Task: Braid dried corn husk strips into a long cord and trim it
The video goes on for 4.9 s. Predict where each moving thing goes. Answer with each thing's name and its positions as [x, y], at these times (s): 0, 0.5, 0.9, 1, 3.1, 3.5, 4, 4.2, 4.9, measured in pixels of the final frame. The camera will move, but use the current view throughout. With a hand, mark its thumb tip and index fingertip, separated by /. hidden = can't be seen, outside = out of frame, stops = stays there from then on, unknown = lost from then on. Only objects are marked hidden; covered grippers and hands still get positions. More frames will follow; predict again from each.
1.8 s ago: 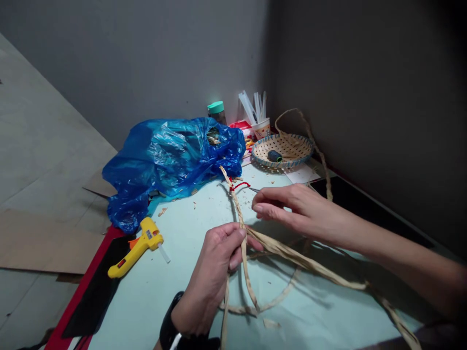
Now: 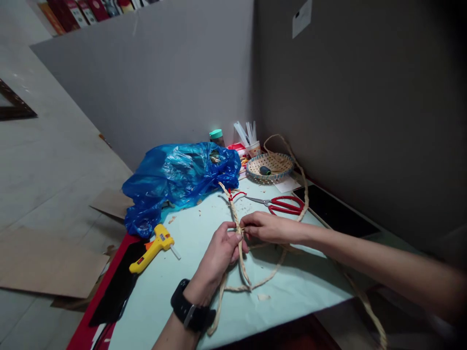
left hand: [247, 230]/[244, 227] [238, 233]/[243, 247] [258, 253]/[260, 242] [262, 254]/[258, 239] [243, 234]/[240, 224] [249, 252]/[258, 257] [243, 226]/[242, 235] [247, 226]/[244, 230] [243, 230]/[243, 240]
right hand: [245, 232]/[245, 240] [239, 229]/[243, 237] [238, 231]/[243, 237] [239, 229]/[243, 234] [243, 232]/[251, 244] [240, 231]/[246, 247] [241, 230]/[247, 241] [243, 233]/[247, 244] [246, 243]/[246, 252]

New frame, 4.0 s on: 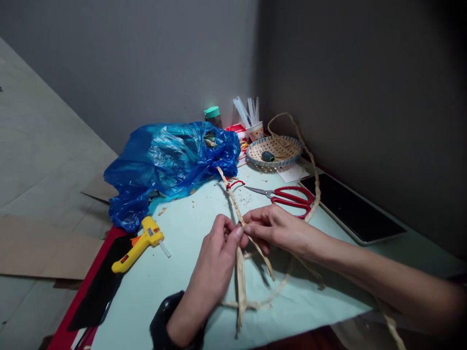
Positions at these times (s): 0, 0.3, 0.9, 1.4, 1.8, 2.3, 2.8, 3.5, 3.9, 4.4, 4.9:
braided corn husk cord: [241, 222] [240, 223] [234, 225] [232, 227] [235, 227] [237, 229] [238, 230] [239, 227] [237, 229] [236, 228] [232, 231]
left hand: [241, 226]/[239, 236] [245, 224]/[242, 228] [241, 228]/[240, 240] [237, 229]/[235, 238] [243, 236]/[240, 240] [242, 238]/[239, 240] [252, 272]/[256, 248] [248, 233]/[249, 240] [244, 237]/[247, 260] [244, 234]/[253, 240] [238, 236]/[242, 247]
right hand: [238, 232]/[245, 243] [240, 235]/[245, 246] [245, 247]/[244, 256] [243, 235]/[251, 248] [239, 234]/[250, 250] [241, 234]/[248, 247] [240, 235]/[241, 248] [247, 236]/[252, 249] [252, 245]/[258, 248] [243, 276]/[242, 274] [243, 222]/[249, 230]

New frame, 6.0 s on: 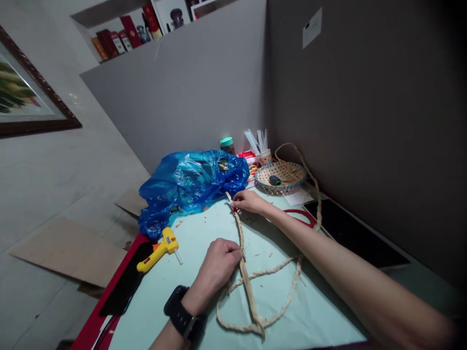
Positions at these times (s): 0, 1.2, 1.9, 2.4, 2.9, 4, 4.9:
braided corn husk cord: [242, 238] [237, 226] [238, 223] [238, 223] [236, 225] [236, 228] [234, 231]
red string tie: [235, 209] [237, 199] [240, 197] [241, 199] [239, 202] hidden hidden
left hand: [239, 258]/[234, 266] [236, 196]/[238, 199] unknown
right hand: [232, 204]/[234, 203] [235, 192]/[237, 194] [237, 189]/[239, 187] [238, 194]/[240, 193] [244, 201]/[246, 206] [249, 209]/[246, 214] [237, 201]/[240, 207]

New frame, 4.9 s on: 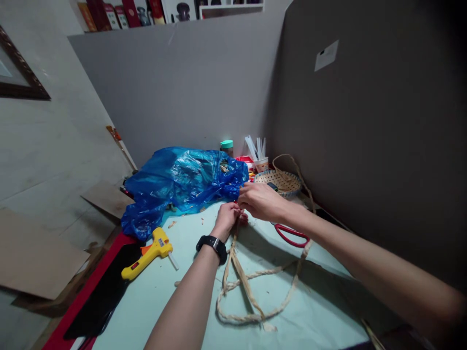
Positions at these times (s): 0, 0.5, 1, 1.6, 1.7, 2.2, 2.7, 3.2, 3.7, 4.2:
braided corn husk cord: [235, 234] [237, 227] [236, 223] [240, 221] [240, 220] [240, 221] [238, 224] [238, 231] [233, 219] [232, 217]
red string tie: hidden [246, 207] [244, 206] [250, 214] [250, 216] [245, 213] [242, 209] [238, 206] [238, 201] [242, 205]
right hand: [244, 204]/[245, 211] [251, 205]/[249, 207] [238, 195]/[241, 197] [242, 189]/[241, 187] [242, 187]/[242, 188] [250, 218]/[249, 220] [252, 217]/[252, 220] [245, 215]/[245, 216] [243, 198]/[246, 200] [247, 210]/[251, 216]

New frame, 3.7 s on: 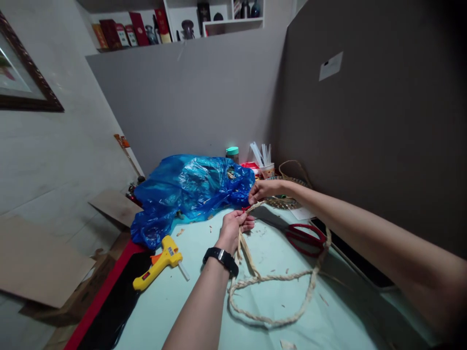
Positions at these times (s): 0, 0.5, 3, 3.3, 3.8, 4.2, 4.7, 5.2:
red string tie: [246, 208] [250, 213] [247, 217] [250, 213] [247, 214] [253, 216] stops
left hand: [248, 214]/[249, 216] [246, 212]/[246, 210] [246, 209]/[246, 214] [250, 217]/[252, 212] [248, 229]/[243, 215] [250, 225]/[244, 214] [252, 228]/[246, 223] [256, 238]/[251, 227]
right hand: [251, 205]/[253, 207] [256, 217]/[259, 224] [250, 222]/[254, 230] [260, 209]/[261, 218] [261, 210]/[254, 209] [245, 230]/[251, 232] [249, 231]/[251, 230] [252, 236]/[252, 234]

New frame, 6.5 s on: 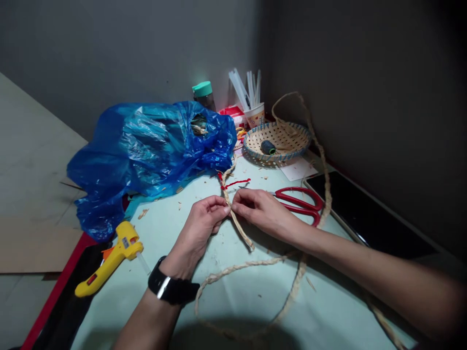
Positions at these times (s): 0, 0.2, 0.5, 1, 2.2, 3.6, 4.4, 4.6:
braided corn husk cord: [231, 208] [240, 213] [241, 212] [234, 210] [232, 208] stops

